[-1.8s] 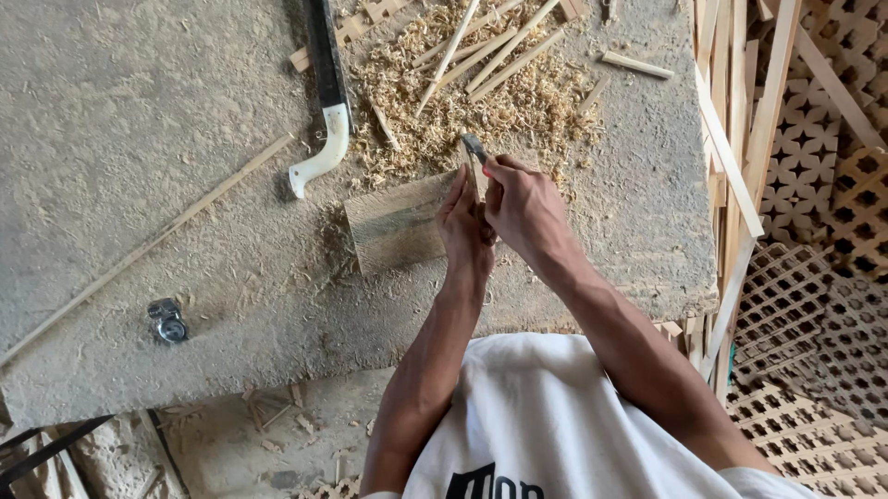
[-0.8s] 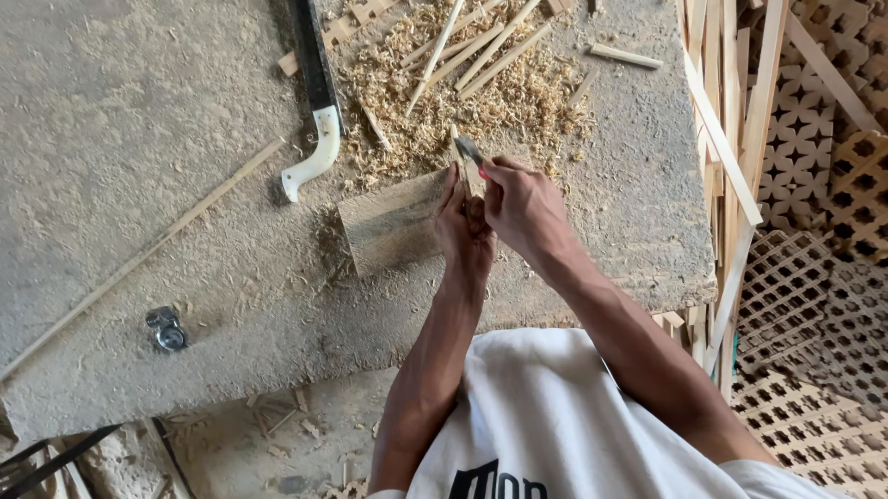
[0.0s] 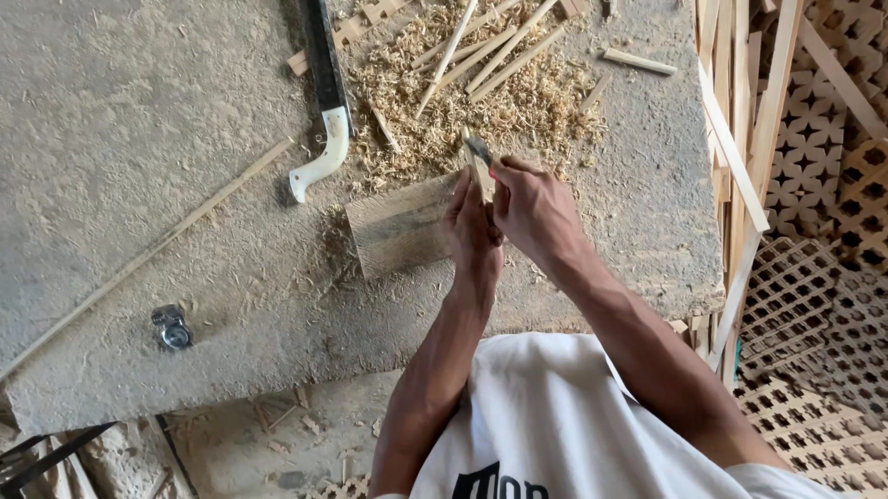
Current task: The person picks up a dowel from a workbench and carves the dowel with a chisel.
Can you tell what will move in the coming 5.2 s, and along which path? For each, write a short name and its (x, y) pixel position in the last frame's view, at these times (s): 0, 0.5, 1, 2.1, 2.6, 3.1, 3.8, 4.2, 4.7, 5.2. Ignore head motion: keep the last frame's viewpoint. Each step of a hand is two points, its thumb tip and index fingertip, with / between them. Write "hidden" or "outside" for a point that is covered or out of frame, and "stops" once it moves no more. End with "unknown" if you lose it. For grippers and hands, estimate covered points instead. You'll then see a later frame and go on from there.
right hand: (502, 186)/(487, 171) (508, 183)/(490, 169) (504, 183)/(488, 166) (515, 216)/(511, 178) (514, 205)/(503, 174) (510, 199)/(501, 176) (504, 194)/(490, 166) (517, 195)/(500, 173) (515, 187)/(501, 163) (518, 186)/(502, 162)

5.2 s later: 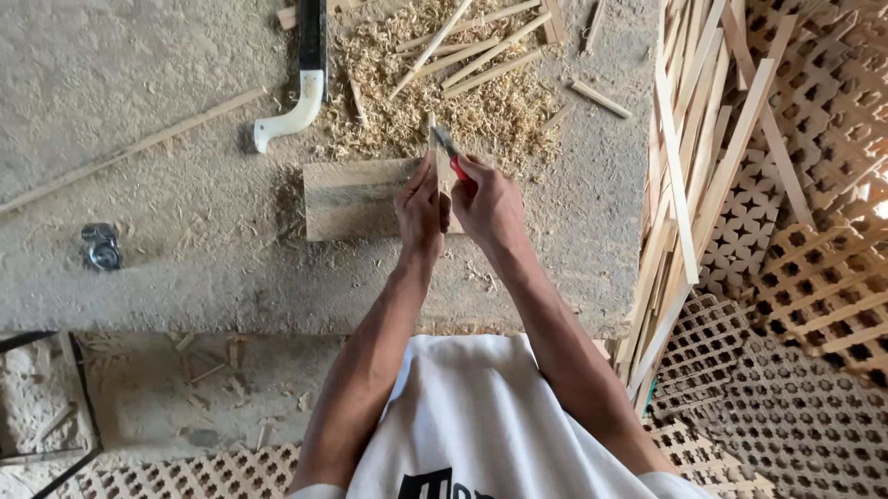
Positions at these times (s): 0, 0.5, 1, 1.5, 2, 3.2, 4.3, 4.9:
right hand: (465, 188)/(455, 163) (449, 186)/(444, 160) (447, 182)/(442, 155) (449, 191)/(441, 166) (449, 179)/(441, 153) (449, 187)/(442, 160) stops

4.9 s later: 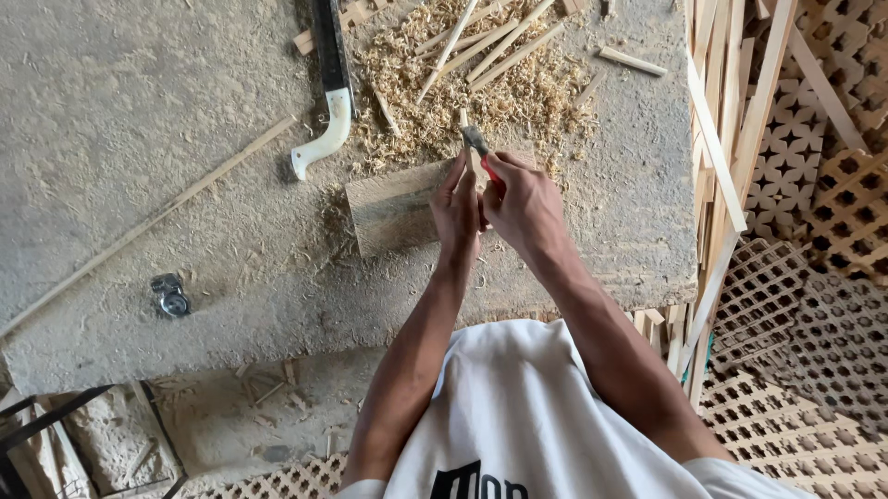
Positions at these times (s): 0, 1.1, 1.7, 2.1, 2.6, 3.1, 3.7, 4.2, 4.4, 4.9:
short pale wooden dowel: (468, 158) (472, 157) (472, 157) (475, 158) (477, 159) (476, 159) (476, 162) (488, 201) (509, 199) (507, 224)
red-handled chisel: (488, 164) (490, 150) (493, 152) (494, 148) (493, 148) (491, 146) (510, 146) (551, 145) stops
left hand: (466, 167)/(460, 147) (474, 168)/(469, 158) (476, 173)/(475, 162) (484, 178)/(483, 159) (491, 176)/(485, 156) (488, 185)/(490, 164) (484, 190)/(479, 165) (492, 248)/(474, 226) (514, 264)/(493, 239) (487, 210)/(475, 188)
right hand: (497, 186)/(484, 161) (499, 182)/(490, 157) (503, 177)/(488, 157) (505, 179)/(493, 158) (503, 180)/(491, 156) (501, 176)/(487, 156) (524, 173)/(510, 151) (487, 236)/(477, 229) (502, 232)/(487, 218) (530, 253)/(506, 239)

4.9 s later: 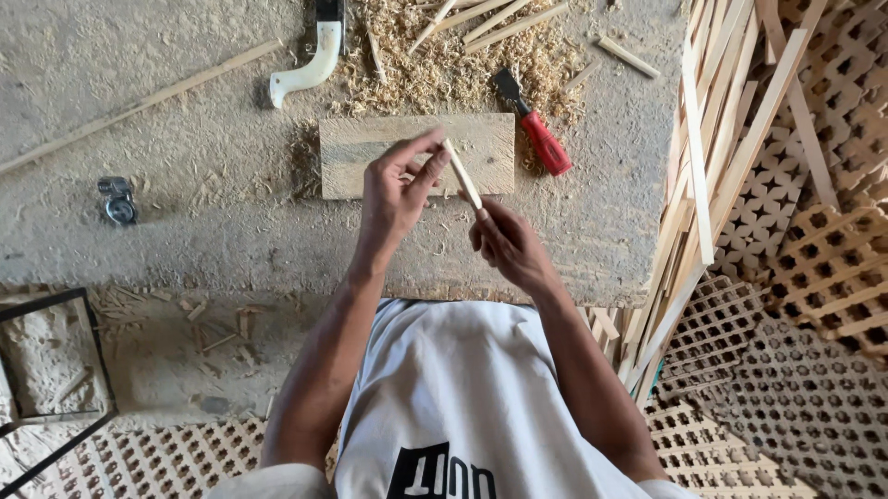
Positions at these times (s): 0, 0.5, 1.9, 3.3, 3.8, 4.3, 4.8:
short pale wooden dowel: (463, 177) (475, 216) (417, 196) (422, 194) (420, 185) (415, 152) (419, 155)
left hand: (443, 154)/(437, 132) (446, 192)/(441, 189) (385, 180)/(388, 176) (384, 170)/(392, 171) (388, 160)/(397, 159) (387, 103)/(390, 91) (376, 111)/(387, 113)
right hand: (481, 211)/(462, 196) (496, 245)/(484, 226) (442, 223)/(437, 195) (442, 222)/(440, 215) (443, 216)/(438, 203) (434, 210)/(430, 195) (448, 193)/(440, 192)

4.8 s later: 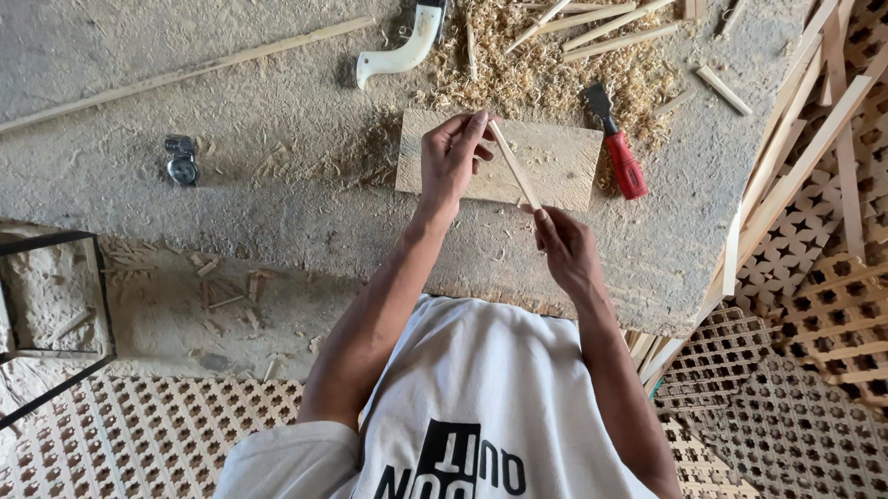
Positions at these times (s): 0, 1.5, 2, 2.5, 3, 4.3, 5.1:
short pale wooden dowel: (516, 169) (560, 119) (539, 153) (525, 134) stops
red-handled chisel: (615, 140) (615, 140) (615, 140) (613, 140) (617, 142) (583, 167) (561, 153)
left hand: (485, 119)/(490, 121) (563, 170)/(564, 122) (550, 186)/(555, 134) (541, 147)/(542, 128) (529, 146)/(529, 121) (539, 141)/(529, 130) (527, 139)/(525, 126)
right hand: (540, 212)/(526, 207) (549, 159)/(544, 144) (548, 160)/(546, 138) (615, 146)/(614, 126) (618, 171)/(629, 148) (588, 189)/(602, 161) (581, 167)/(578, 147)

